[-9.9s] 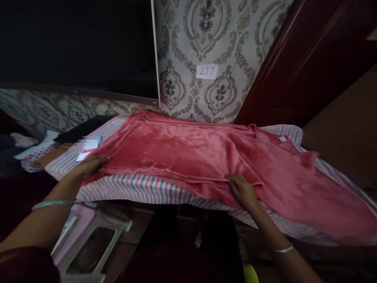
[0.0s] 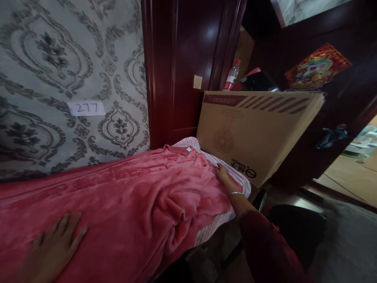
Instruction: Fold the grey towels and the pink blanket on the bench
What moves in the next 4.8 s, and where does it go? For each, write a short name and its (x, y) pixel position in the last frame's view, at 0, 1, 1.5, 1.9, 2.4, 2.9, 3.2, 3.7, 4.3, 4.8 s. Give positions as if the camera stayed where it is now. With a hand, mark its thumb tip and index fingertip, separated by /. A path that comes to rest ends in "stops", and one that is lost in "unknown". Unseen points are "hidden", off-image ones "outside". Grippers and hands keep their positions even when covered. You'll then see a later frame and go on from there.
pink fleece blanket: hidden (115, 213) (108, 222) (104, 229) outside (55, 271) (64, 262) (50, 278) (45, 280) (47, 277)

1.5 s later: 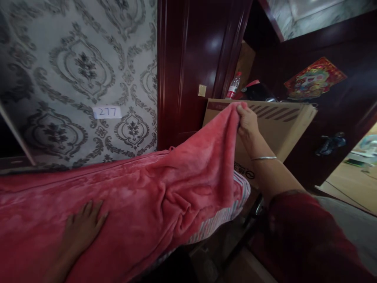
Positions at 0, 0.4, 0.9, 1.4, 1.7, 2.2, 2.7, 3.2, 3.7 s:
pink fleece blanket: (130, 204) (127, 210) (81, 240) (89, 239) (95, 235) (89, 242) (88, 242) (88, 240) (90, 245)
left hand: (103, 214)/(101, 202) (102, 215)/(100, 203) (125, 210)/(123, 196) (130, 223)/(135, 219) (142, 215)/(144, 208) (146, 224)/(152, 220) (151, 215)/(155, 211) (154, 209)/(158, 206) (119, 213)/(124, 211)
right hand: (232, 106)/(233, 109) (215, 90)/(215, 94) (121, 160)/(113, 159) (190, 207)/(183, 194) (191, 185)/(187, 183) (162, 190)/(157, 183) (163, 202)/(157, 196) (160, 218)/(154, 197) (183, 207)/(171, 194)

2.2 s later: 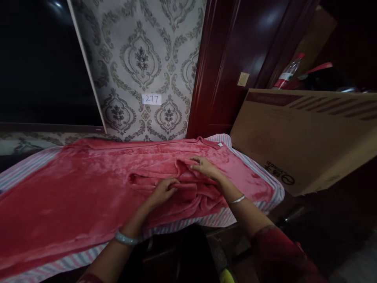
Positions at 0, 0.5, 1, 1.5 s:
left hand: (176, 189)/(180, 188) (180, 183)/(183, 181) (183, 179)/(186, 179) (157, 176)/(159, 176)
right hand: (190, 167)/(186, 161) (191, 176)/(186, 171) (187, 187)/(183, 170) (209, 182)/(200, 170)

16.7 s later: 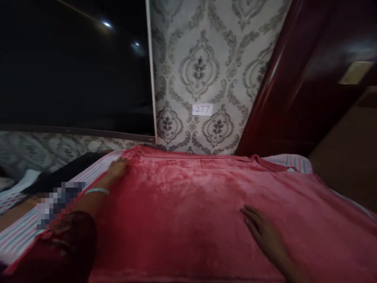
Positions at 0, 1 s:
pink fleece blanket: (206, 212) (196, 196)
left hand: (126, 167)/(130, 164) (181, 168)/(180, 163)

